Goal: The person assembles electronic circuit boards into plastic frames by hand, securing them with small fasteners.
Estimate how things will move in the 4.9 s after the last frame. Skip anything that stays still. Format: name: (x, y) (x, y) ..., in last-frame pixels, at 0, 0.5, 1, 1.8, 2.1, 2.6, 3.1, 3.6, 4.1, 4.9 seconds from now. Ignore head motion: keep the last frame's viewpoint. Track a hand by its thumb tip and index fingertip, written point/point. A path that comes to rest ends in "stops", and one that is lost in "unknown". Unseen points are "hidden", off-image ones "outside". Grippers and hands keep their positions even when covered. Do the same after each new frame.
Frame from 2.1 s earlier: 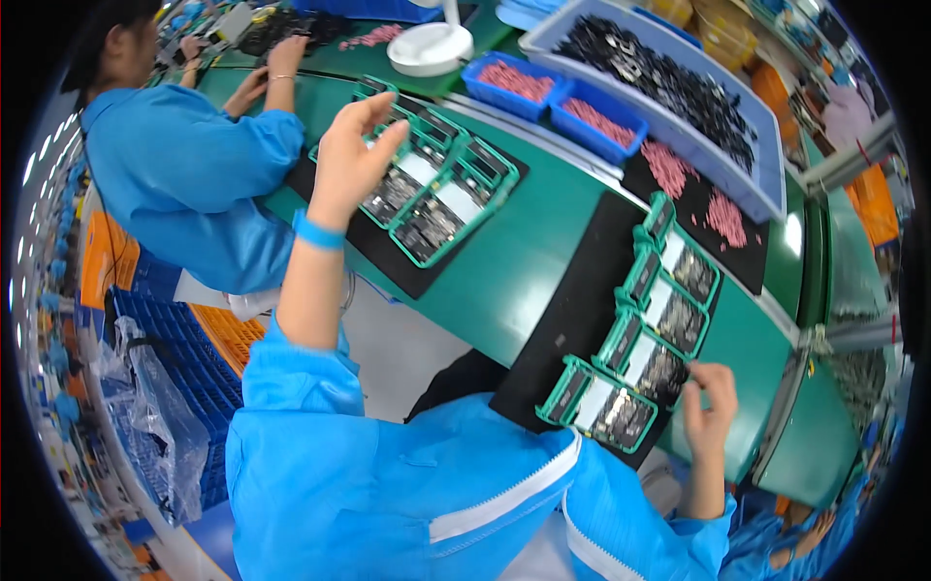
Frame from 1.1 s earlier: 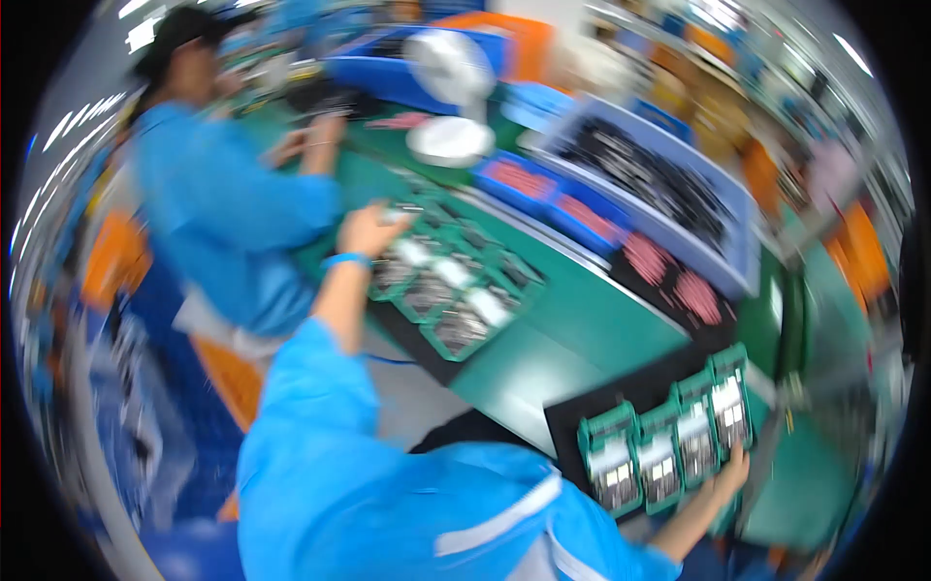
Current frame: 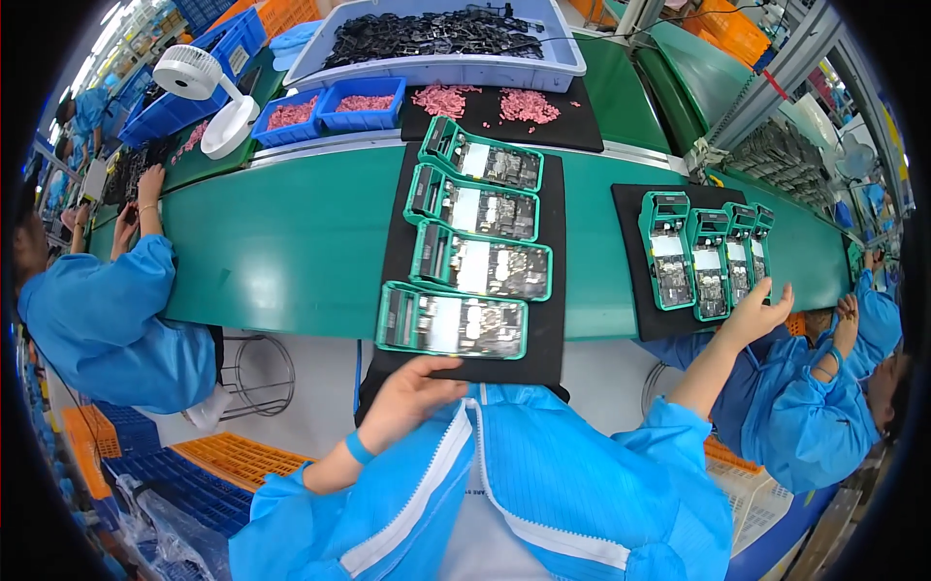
black tray with four green device housings: (471, 254) (477, 250) (483, 235) stops
left hand: (449, 386)/(453, 361) (436, 409)/(456, 384) (312, 172)/(332, 156) (528, 133)/(527, 130) (521, 136)/(520, 131) (514, 131)/(515, 135) (516, 132)/(515, 132) (507, 155)/(505, 155) (505, 159)/(501, 158) (508, 154)/(507, 152)
right hand: (766, 278)/(784, 284) (575, 195)/(563, 182) (540, 133)/(546, 135) (543, 138)/(547, 137) (541, 137)/(543, 138) (547, 136)/(547, 137) (548, 135)/(553, 137) stops

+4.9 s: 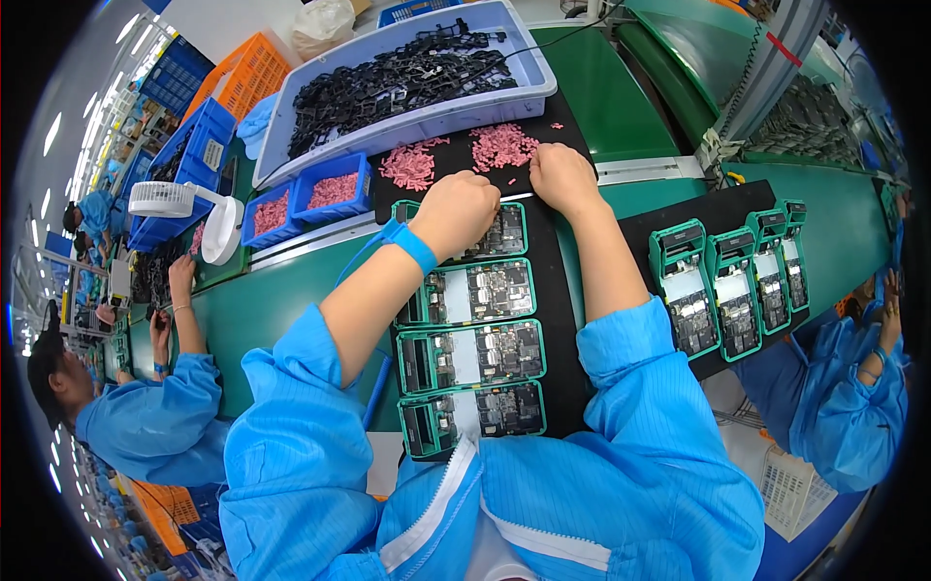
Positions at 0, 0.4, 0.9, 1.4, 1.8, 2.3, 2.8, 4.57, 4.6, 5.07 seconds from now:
left hand: (490, 210)/(489, 207) (487, 214)/(488, 211) (493, 181)/(491, 179) (503, 184)/(494, 180) (497, 184)/(489, 182) (494, 262)/(490, 260) (500, 260)/(491, 262) (501, 274)/(499, 273) (501, 272)/(500, 271) (498, 263)/(499, 260)
right hand: (540, 164)/(542, 164) (540, 164)/(542, 164) (538, 166)/(538, 164) (537, 167)/(538, 166) (536, 167)/(537, 165) (540, 164)/(542, 163) (546, 235)/(548, 232) (535, 173)/(537, 170) (534, 175)/(537, 172) (535, 371)/(534, 367)

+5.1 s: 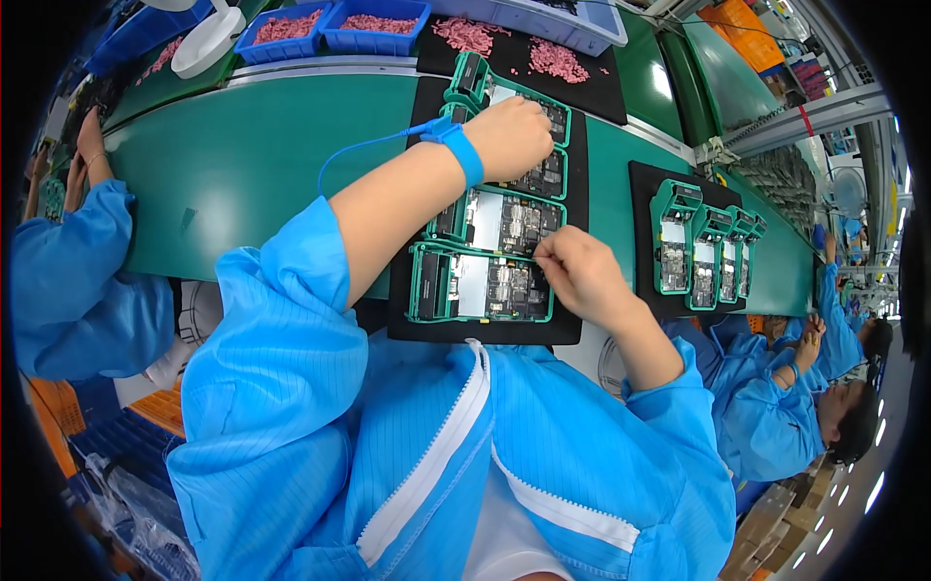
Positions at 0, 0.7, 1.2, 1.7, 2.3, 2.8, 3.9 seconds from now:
left hand: (524, 152)/(523, 151) (523, 153)/(523, 153) (528, 156)/(526, 154) (479, 45)/(476, 46) (474, 65)/(474, 60) (482, 60)/(478, 57) (520, 132)/(525, 133)
right hand: (544, 261)/(547, 255) (541, 284)/(537, 275) (551, 291)/(536, 272) (561, 121)/(559, 114) (498, 65)/(501, 65) (497, 61)/(504, 64) (569, 161)/(572, 160)

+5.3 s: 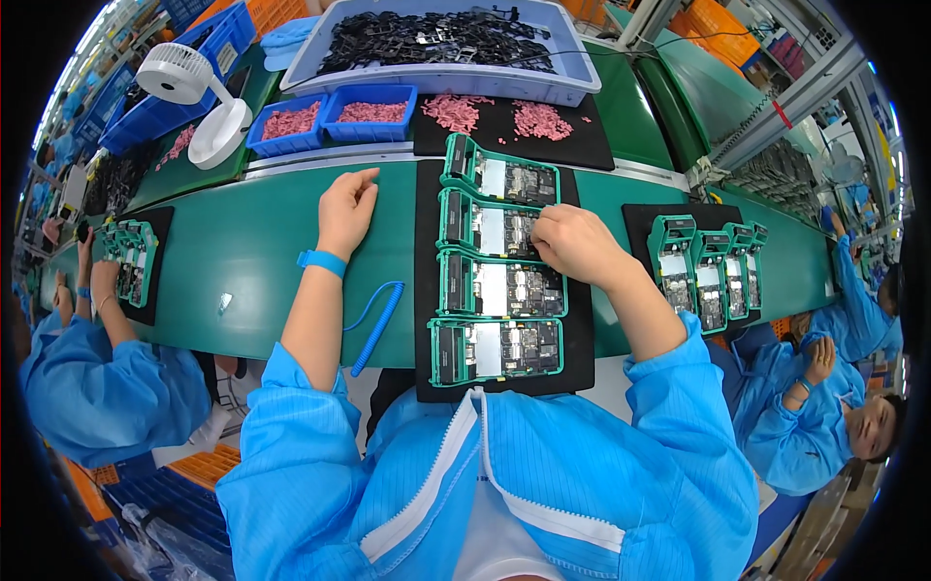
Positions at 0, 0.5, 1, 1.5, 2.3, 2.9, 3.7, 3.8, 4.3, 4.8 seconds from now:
black tray with four green device housings: (703, 270) (703, 270) (705, 270) (756, 269) (771, 265) stops
black tray with four green device housings: (499, 261) (499, 261) (499, 261) (499, 261) (501, 260) (542, 274) (676, 267) (671, 261) (679, 247) (679, 247)
right hand: (542, 243)/(544, 240) (588, 263)/(563, 242) (646, 266)/(644, 268) (729, 259)/(727, 246) (573, 192)/(579, 190) (640, 242)/(635, 239) (721, 308)/(719, 318) (717, 308)/(725, 325) (558, 148)/(558, 140) (536, 133)/(533, 127)

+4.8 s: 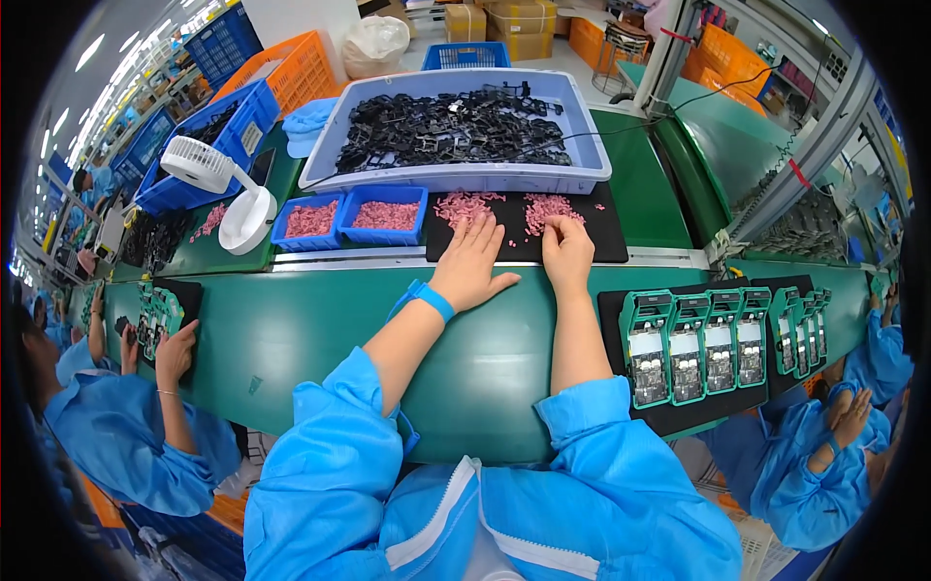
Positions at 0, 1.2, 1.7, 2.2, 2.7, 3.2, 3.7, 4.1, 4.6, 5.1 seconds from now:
black tray with four green device housings: (163, 320) (163, 320) (163, 320) (276, 335) (292, 343) (368, 384) (416, 404) (461, 385) (469, 377) (469, 377)
left hand: (514, 277)/(496, 224) (509, 266)/(517, 228) (288, 360)/(284, 333) (228, 302)/(207, 306) (243, 312)/(220, 324) (339, 457)/(349, 446) (416, 501)/(423, 483) (447, 481)/(455, 467) (335, 494)/(333, 488) (493, 230)/(491, 227)
right hand: (553, 227)/(550, 220) (562, 240)/(551, 234) (560, 239)/(558, 234) (589, 222)/(591, 215) (586, 214)/(587, 207) (495, 235)/(496, 230) (474, 277)/(483, 279) (536, 252)/(538, 253) (566, 238)/(570, 237) (563, 237)/(568, 235)

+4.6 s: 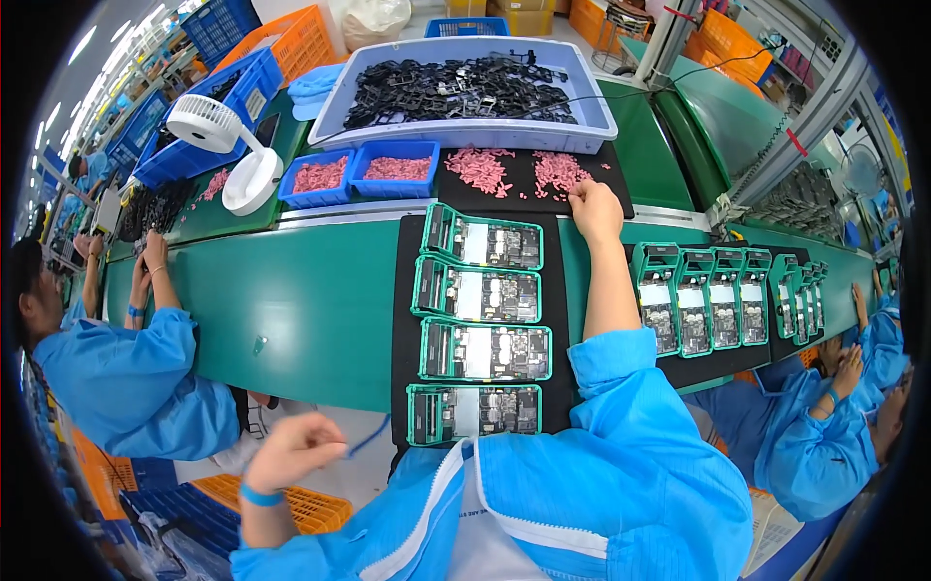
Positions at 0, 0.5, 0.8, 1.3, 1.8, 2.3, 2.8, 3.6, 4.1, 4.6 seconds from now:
left hand: (344, 452)/(343, 446) (505, 181)/(503, 178) (509, 194)/(507, 190) (511, 197)/(508, 192) (505, 225)/(504, 223) (503, 224)/(505, 223) (504, 233)/(503, 232) (506, 232)/(511, 233) (511, 192)/(509, 190) (514, 194)/(511, 193)
right hand: (572, 197)/(575, 195) (569, 194)/(574, 193) (571, 198)/(574, 198) (571, 200)/(572, 200) (574, 199)/(574, 198) (573, 201)/(574, 198) (531, 266)/(534, 260) (530, 287)/(526, 281) (553, 216)/(552, 212) (537, 198)/(539, 198)

